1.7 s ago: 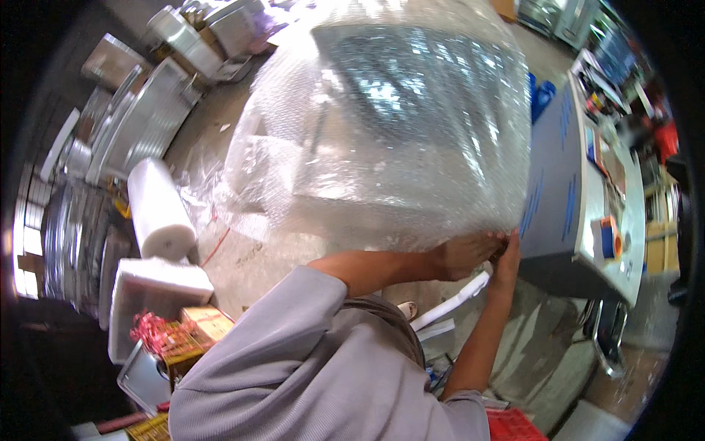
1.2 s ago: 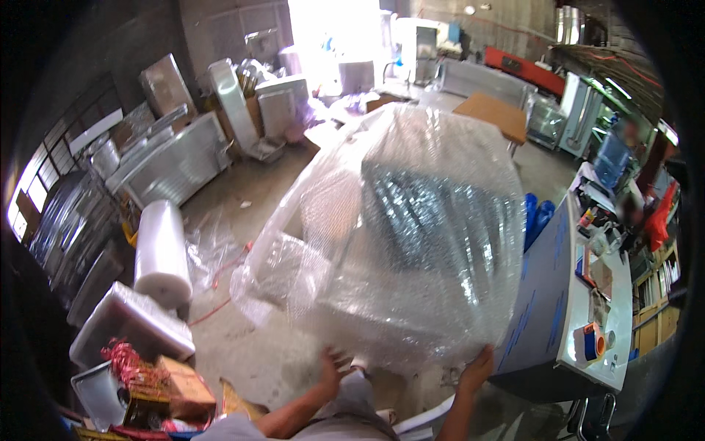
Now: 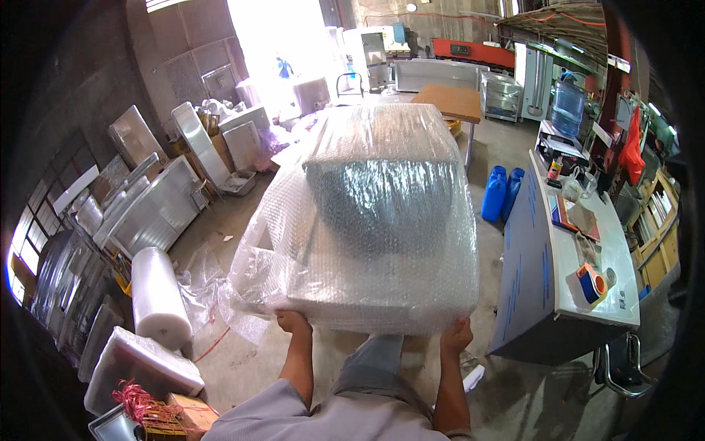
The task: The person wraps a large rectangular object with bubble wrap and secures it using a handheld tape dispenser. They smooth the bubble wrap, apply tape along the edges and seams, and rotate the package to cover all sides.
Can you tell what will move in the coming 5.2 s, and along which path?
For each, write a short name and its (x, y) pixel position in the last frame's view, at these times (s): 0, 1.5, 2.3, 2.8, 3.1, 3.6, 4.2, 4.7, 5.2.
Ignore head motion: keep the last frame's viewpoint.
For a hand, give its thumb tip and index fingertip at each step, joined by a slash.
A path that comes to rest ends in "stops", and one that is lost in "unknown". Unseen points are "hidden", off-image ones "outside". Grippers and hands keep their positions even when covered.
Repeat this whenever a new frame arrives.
orange and blue tape dispenser: (590, 283) (589, 285) (552, 323) (435, 337) (439, 338) (445, 338) (451, 334) (449, 328) (438, 333)
bubble wrap sheet covering a large package: (366, 220) (397, 209) (389, 218) (394, 211) (376, 224) stops
left hand: (272, 309)/(285, 309) (444, 326)/(451, 322) (449, 326)/(454, 319) (447, 324)/(455, 319) (491, 321)/(491, 310) (451, 318)/(456, 312) (454, 310)/(448, 307) (456, 255)/(449, 257) (443, 245)/(453, 214)
right hand: (460, 318)/(456, 319) (579, 290)/(593, 287) (537, 339)/(552, 328) (408, 365)/(434, 336) (416, 365)/(441, 332) (425, 370)/(442, 334) (431, 360)/(447, 327) (437, 349)/(449, 330) (434, 338)/(432, 341)

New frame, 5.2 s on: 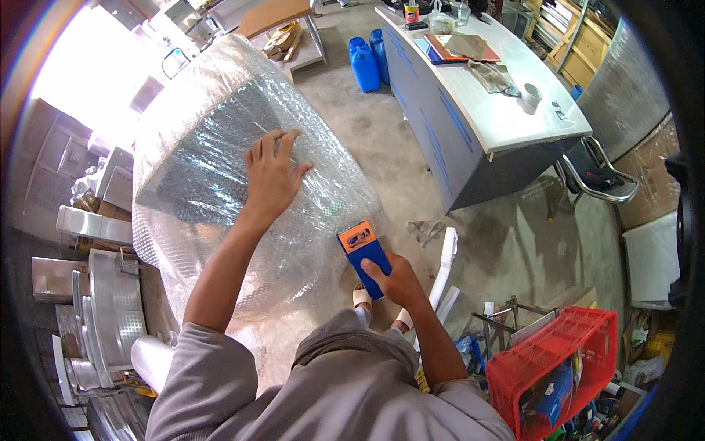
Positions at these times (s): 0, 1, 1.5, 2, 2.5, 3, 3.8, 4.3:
orange and blue tape dispenser: (365, 256) (369, 265) (381, 306) (434, 316) (373, 305) (331, 277) (361, 284) (286, 310)
bubble wrap sheet covering a large package: (242, 182) (242, 182) (242, 182) (242, 182) (260, 204) (264, 197) (254, 198) (248, 181)
left hand: (308, 166)/(295, 130) (348, 266)/(362, 241) (348, 259)/(365, 241) (309, 294)/(322, 284) (262, 303)/(272, 294) (257, 299)/(267, 292) (231, 311)/(237, 308) (251, 306)/(255, 315)
right hand: (365, 262)/(368, 261) (364, 267)/(370, 262) (380, 292)/(374, 299) (434, 308)/(430, 316) (370, 309)/(374, 312) (329, 273)/(336, 287) (344, 283)/(369, 274) (281, 309)/(289, 314)

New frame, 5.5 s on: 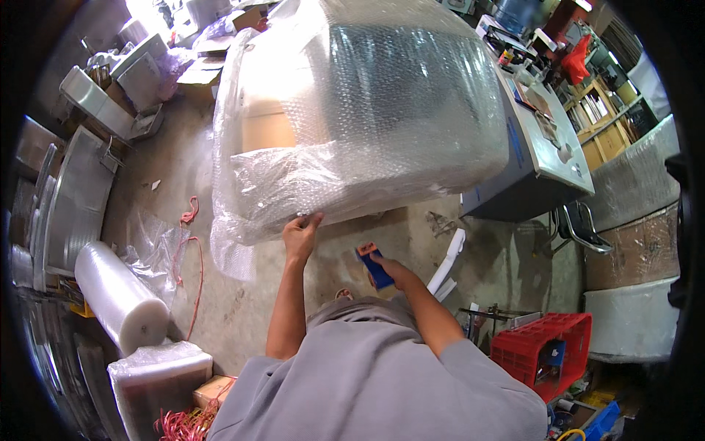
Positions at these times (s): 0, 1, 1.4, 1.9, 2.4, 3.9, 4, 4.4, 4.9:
orange and blue tape dispenser: (374, 266) (355, 264) (379, 270) (455, 248) (489, 180) (367, 31) (363, 30) (341, 31) (327, 27)
bubble wrap sheet covering a large package: (358, 116) (350, 131) (349, 122) (328, 101) stops
left hand: (318, 216)/(315, 225) (360, 226)/(359, 225) (361, 226)/(354, 222) (389, 2)/outside (394, 29)/(355, 12) (381, 15)/(363, 21) (382, 15)/(364, 20) (378, 20)/(371, 20) (387, 24)/(376, 24)
right hand: (371, 253)/(369, 270) (349, 241)/(342, 251) (375, 251)/(370, 257) (454, 243)/(458, 255) (490, 173)/(488, 187) (366, 27)/(367, 33) (360, 26)/(363, 33) (334, 29)/(340, 33) (323, 25)/(329, 30)

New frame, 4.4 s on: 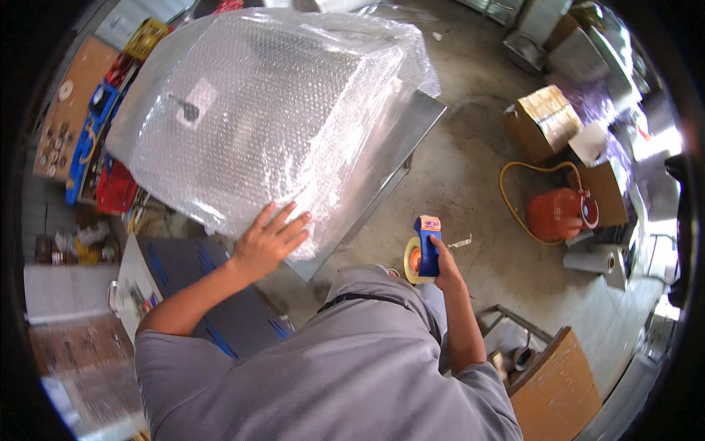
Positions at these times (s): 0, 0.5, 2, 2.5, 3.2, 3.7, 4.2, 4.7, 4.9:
orange and blue tape dispenser: (424, 249) (422, 207) (371, 230) (440, 247) (423, 290) (405, 306) (280, 277) (261, 260) (264, 248)
left hand: (292, 242)/(302, 232) (285, 259)/(295, 237) (322, 236)/(323, 208) (327, 231)/(330, 207) (337, 263)/(338, 261) (257, 199)/(268, 194) (262, 244)/(278, 242) (248, 238)/(251, 233) (251, 225)/(252, 223)
right hand: (432, 236)/(421, 245) (421, 194)/(417, 211) (351, 238)/(361, 226) (420, 245)/(425, 244) (409, 281)/(415, 290) (397, 303)/(411, 311) (271, 282)/(284, 273) (251, 260)/(265, 258) (256, 245)/(268, 248)

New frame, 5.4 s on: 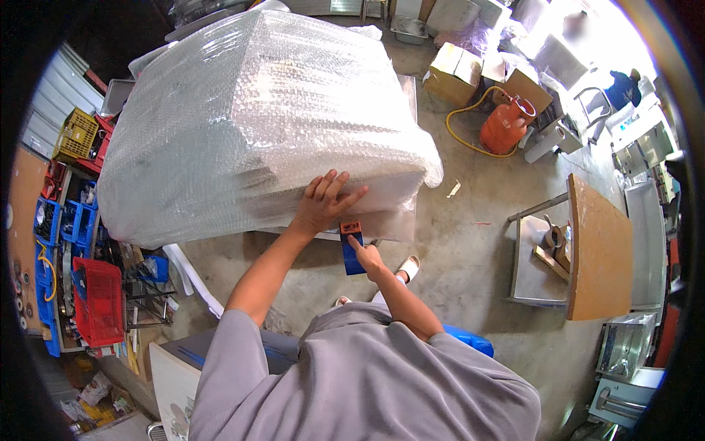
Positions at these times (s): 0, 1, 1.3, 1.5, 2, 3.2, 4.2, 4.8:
orange and blue tape dispenser: (352, 247) (358, 277) (360, 274) (370, 269) (313, 264) (237, 243) (257, 267) (245, 268)
bubble wrap sheet covering a large package: (270, 132) (270, 132) (270, 132) (270, 132) (253, 143) (251, 149) stops
left hand: (348, 192)/(369, 188) (338, 224)/(351, 211) (339, 231)/(350, 215) (327, 250)/(329, 237) (235, 226)/(245, 222) (214, 250)/(213, 242) (222, 230)/(230, 212) (173, 249)/(183, 243)
right hand: (350, 234)/(353, 248) (353, 258)/(353, 276) (352, 263)/(354, 279) (358, 267)/(365, 279) (306, 260)/(317, 264) (230, 249)/(241, 243) (258, 246)/(253, 255) (237, 265)/(249, 276)

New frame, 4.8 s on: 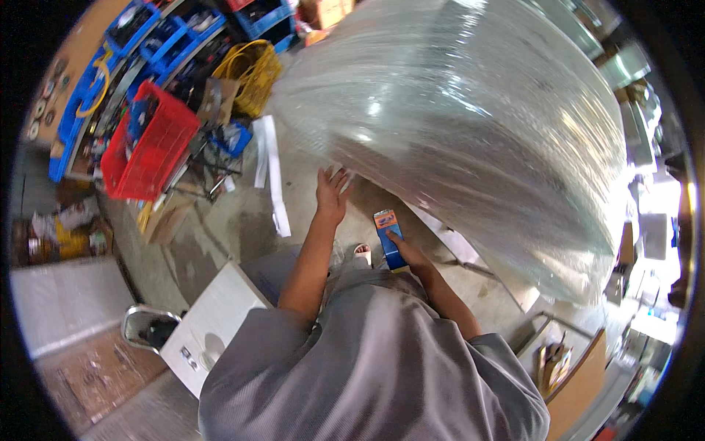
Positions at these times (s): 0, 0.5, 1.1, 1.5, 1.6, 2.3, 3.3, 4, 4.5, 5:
orange and blue tape dispenser: (390, 238) (392, 226) (349, 244) (312, 184) (305, 174) (310, 158) (323, 188) hidden hidden hidden
bubble wrap sheet covering a large package: (468, 138) (470, 126) (401, 107) stops
left hand: (326, 167)/(336, 165) (342, 174)/(342, 179) (278, 164)/(308, 153) (316, 131)/(340, 102) (316, 127)/(339, 99) (314, 115)/(333, 93) (275, 178)/(306, 165) (267, 132)/(283, 123) (297, 42)/(305, 42) (382, 20)/(381, 38)
right hand: (388, 232)/(385, 246) (386, 223)/(399, 228) (350, 236)/(344, 244) (302, 185)/(321, 185) (296, 177)/(323, 176) (303, 155)/(313, 168) (335, 181)/(323, 181) unknown

